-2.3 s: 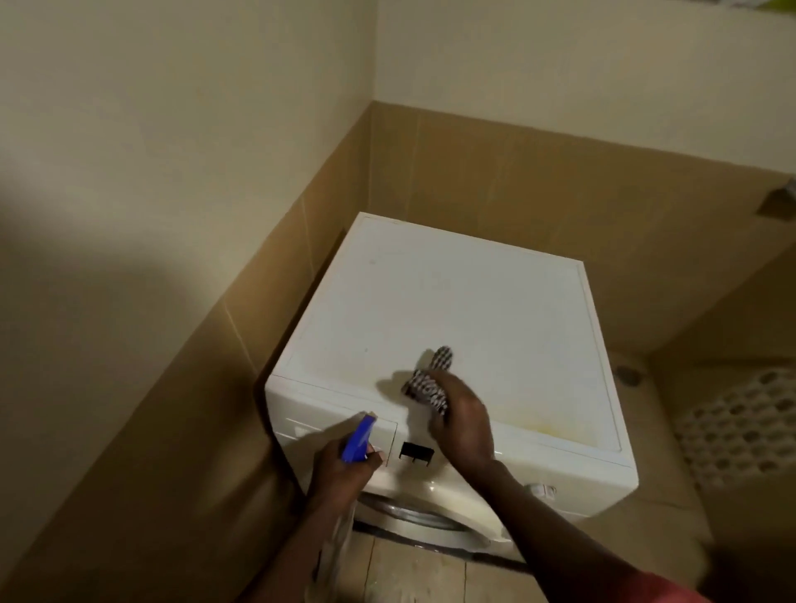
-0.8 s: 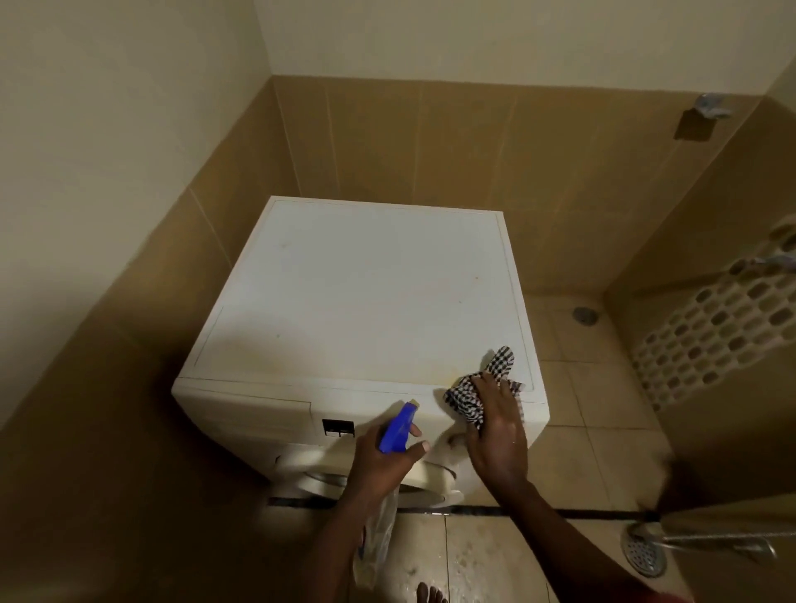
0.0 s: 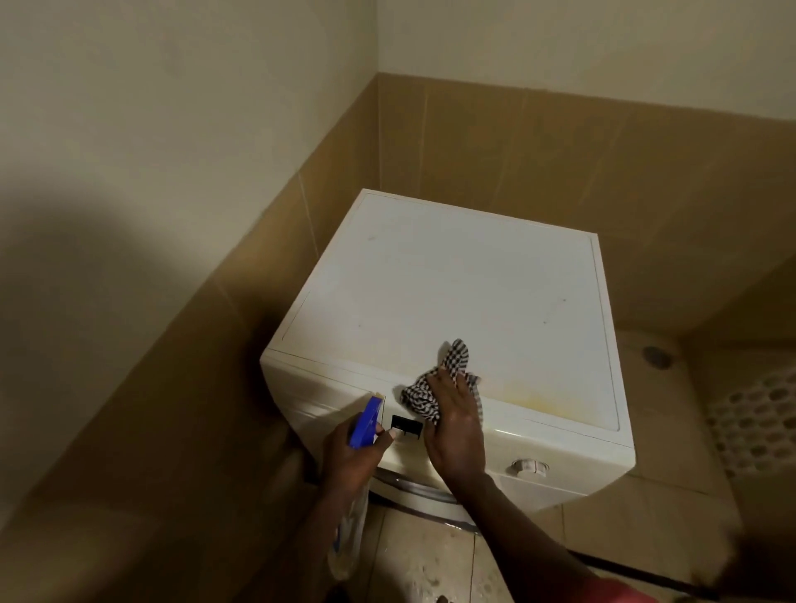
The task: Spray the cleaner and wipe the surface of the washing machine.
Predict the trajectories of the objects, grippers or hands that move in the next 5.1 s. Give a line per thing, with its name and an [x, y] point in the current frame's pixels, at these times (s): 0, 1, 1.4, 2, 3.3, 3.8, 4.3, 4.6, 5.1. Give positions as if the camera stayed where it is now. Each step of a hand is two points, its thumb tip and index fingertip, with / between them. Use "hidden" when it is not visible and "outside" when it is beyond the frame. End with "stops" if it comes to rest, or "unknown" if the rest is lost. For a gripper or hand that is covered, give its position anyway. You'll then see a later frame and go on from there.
clear spray bottle with blue nozzle: [364, 428] [372, 433] [410, 437] [478, 449] [501, 449] [462, 436] [428, 446] [361, 458] [287, 435]
black and white checkered cloth: [440, 385] [485, 402] [513, 411] [584, 407] [613, 441] [610, 436] [535, 421] [604, 442] [431, 377]
left hand: [395, 434]/[381, 430] [401, 443]/[389, 442] [440, 451]/[428, 446] [507, 467]/[489, 457] [531, 471]/[514, 473] [487, 457]/[477, 456] [470, 462]/[445, 451] [392, 469]/[378, 458] [308, 441]/[285, 422]
right hand: [432, 420]/[429, 376] [480, 441]/[472, 395] [513, 449]/[504, 403] [578, 408]/[575, 403] [585, 466]/[601, 432] [584, 473]/[589, 424] [509, 467]/[514, 413] [567, 462]/[589, 430] [432, 391]/[428, 390]

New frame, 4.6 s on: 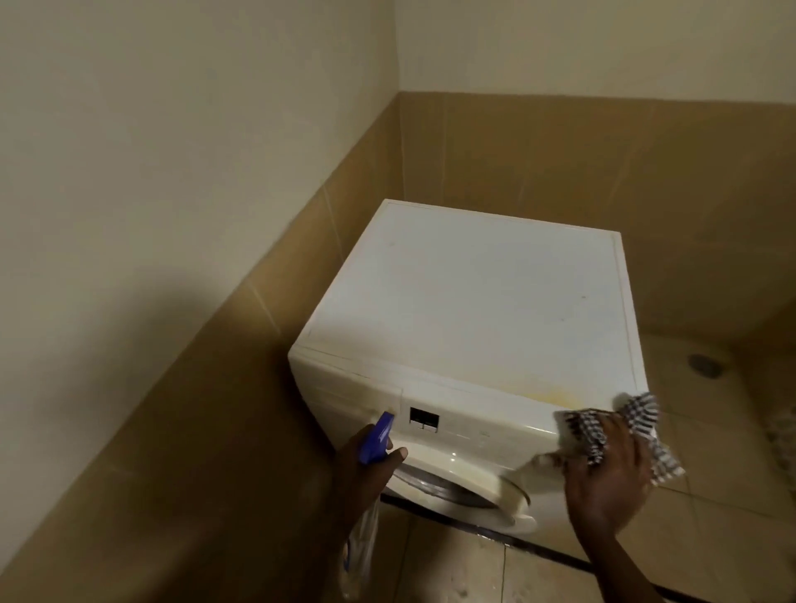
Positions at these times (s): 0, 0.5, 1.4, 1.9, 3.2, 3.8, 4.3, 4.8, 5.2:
clear spray bottle with blue nozzle: [376, 444] [309, 423] [338, 420] [283, 411] [270, 411] [261, 401] [270, 401] [292, 407] [265, 397]
black and white checkered cloth: [619, 434] [442, 369] [409, 361] [398, 389] [327, 374] [303, 367] [319, 367] [343, 381] [306, 381]
left hand: [405, 455]/[391, 444] [327, 428]/[308, 412] [365, 429]/[356, 421] [315, 416]/[308, 413] [296, 420]/[287, 404] [285, 408]/[279, 403] [293, 411]/[287, 405] [313, 417]/[307, 414] [285, 408]/[282, 401]
right hand: [581, 453]/[604, 422] [442, 381]/[440, 381] [411, 368]/[416, 366] [398, 402]/[389, 382] [326, 391]/[312, 374] [301, 381]/[293, 363] [325, 379]/[313, 362] [344, 397]/[335, 366] [302, 400]/[296, 374]

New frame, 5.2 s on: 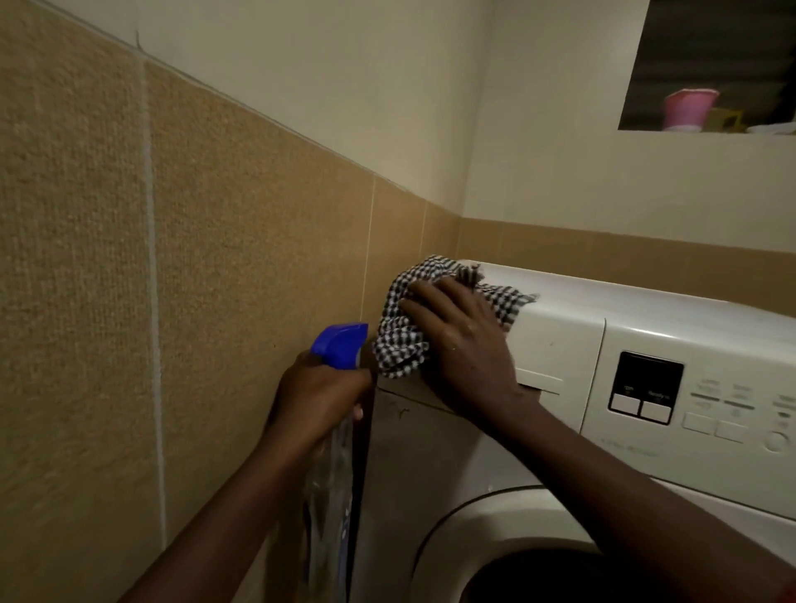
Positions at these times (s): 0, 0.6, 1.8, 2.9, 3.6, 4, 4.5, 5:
clear spray bottle with blue nozzle: [340, 347] [341, 354] [474, 414] [378, 392] [369, 381] [360, 378] [361, 370] [336, 365]
black and white checkered cloth: [430, 311] [421, 352] [592, 298] [512, 447] [453, 393] [504, 409] [459, 347] [420, 319]
left hand: [369, 373]/[361, 368] [374, 381]/[367, 379] [517, 439]/[487, 436] [420, 410]/[396, 405] [411, 396]/[393, 385] [407, 388]/[379, 397] [395, 393]/[381, 389] [371, 396]/[376, 372]
right hand: [416, 344]/[409, 306] [412, 388]/[404, 372] [588, 309]/[579, 272] [495, 487]/[481, 424] [440, 423]/[424, 375] [490, 436]/[479, 388] [446, 385]/[437, 344] [397, 358]/[401, 313]

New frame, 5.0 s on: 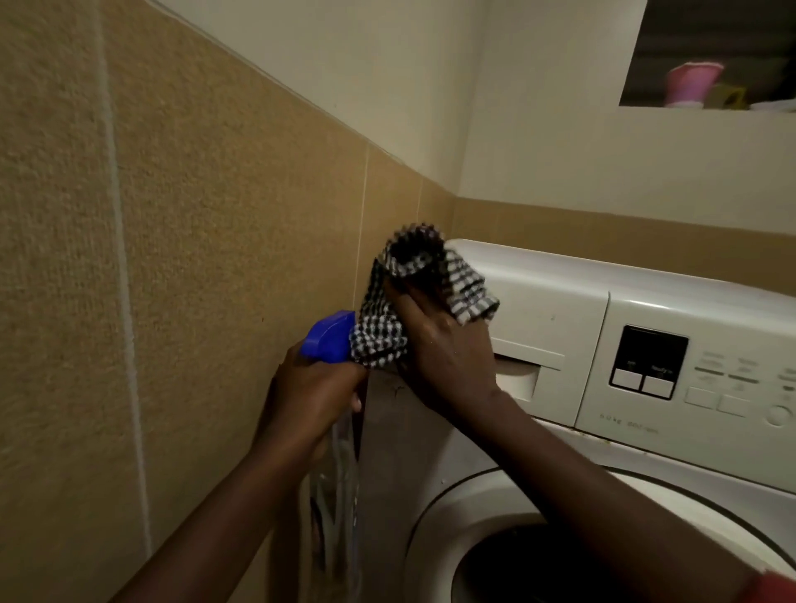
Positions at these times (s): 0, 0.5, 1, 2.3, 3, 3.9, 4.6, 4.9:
clear spray bottle with blue nozzle: [328, 341] [334, 345] [338, 355] [429, 364] [669, 360] [541, 351] [530, 362] [534, 367]
black and white checkered cloth: [417, 293] [462, 266] [594, 343] [587, 436] outside [665, 338] [650, 336] outside
left hand: [366, 372]/[371, 348] [369, 361]/[366, 360] [373, 379]/[366, 375] [476, 392]/[465, 400] [744, 395]/[701, 387] [581, 384]/[578, 379] [564, 404]/[568, 414] [584, 402]/[565, 394]
right hand: [393, 333]/[397, 287] [439, 318]/[429, 271] [559, 395]/[554, 328] [572, 442]/[557, 418] outside [626, 380]/[624, 313] [613, 381]/[611, 319] [782, 398]/outside

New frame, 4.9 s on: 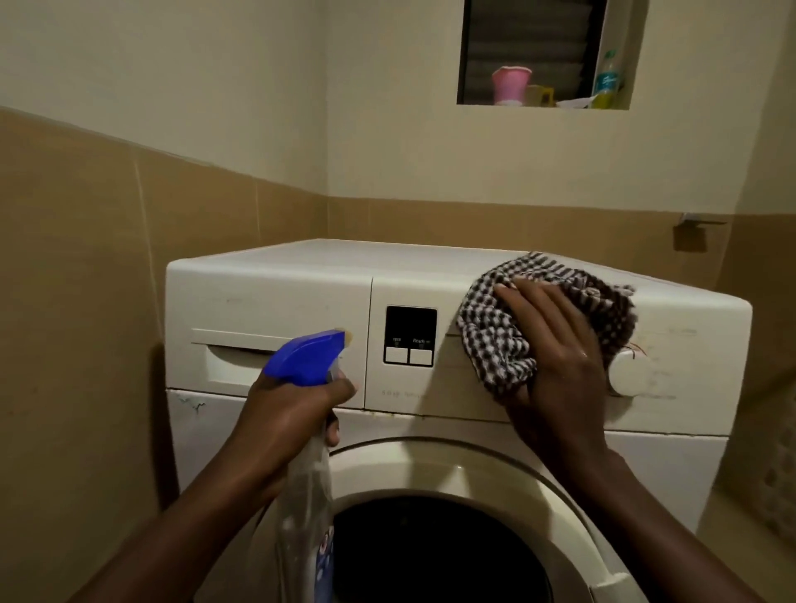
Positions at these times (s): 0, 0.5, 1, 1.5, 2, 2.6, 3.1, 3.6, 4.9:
clear spray bottle with blue nozzle: [306, 359] [310, 370] [304, 369] [423, 320] [496, 384] [377, 376] [371, 374] [344, 375] [413, 394]
black and white checkered cloth: [535, 317] [441, 403] [453, 453] [614, 408] [717, 374] [533, 316] [557, 335] [488, 298] [564, 457]
left hand: [353, 384]/[342, 379] [355, 396]/[349, 395] [350, 394]/[341, 400] [473, 349]/[456, 341] [539, 417]/[520, 406] [425, 397]/[414, 405] [421, 395]/[406, 404] [392, 393]/[386, 387] [463, 421]/[451, 429]
right hand: [500, 348]/[510, 285] [411, 452]/[406, 392] [427, 496]/[428, 456] [569, 428]/[587, 369] [661, 384]/[675, 332] [468, 376]/[498, 280] [514, 384]/[533, 296] [439, 347]/[447, 274] [520, 490]/[529, 414]

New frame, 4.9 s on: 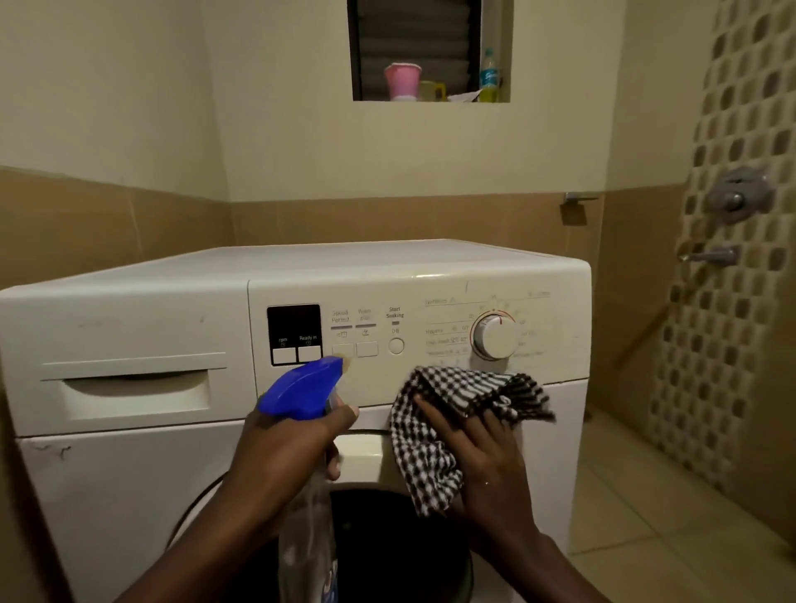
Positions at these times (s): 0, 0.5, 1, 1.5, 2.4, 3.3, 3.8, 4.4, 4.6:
clear spray bottle with blue nozzle: [301, 390] [424, 303] [398, 380] [371, 382] [322, 379] [367, 377] [381, 373] [351, 380] [355, 375]
black and white checkered cloth: [455, 423] [582, 392] [572, 319] [521, 294] [492, 283] [554, 393] [499, 333] [519, 378] [527, 328]
left hand: [355, 407]/[342, 418] [474, 327]/[454, 333] [445, 396]/[420, 402] [424, 396]/[403, 403] [374, 395]/[359, 398] [417, 396]/[405, 398] [429, 390]/[423, 401] [404, 397]/[392, 407] [408, 392]/[396, 400]
right hand: [421, 462]/[422, 389] [545, 415]/[545, 369] [565, 332]/[534, 290] [487, 322]/[486, 264] [459, 313]/[462, 260] [517, 403]/[525, 357] [453, 372]/[454, 338] [500, 385]/[501, 353] [498, 335]/[516, 305]

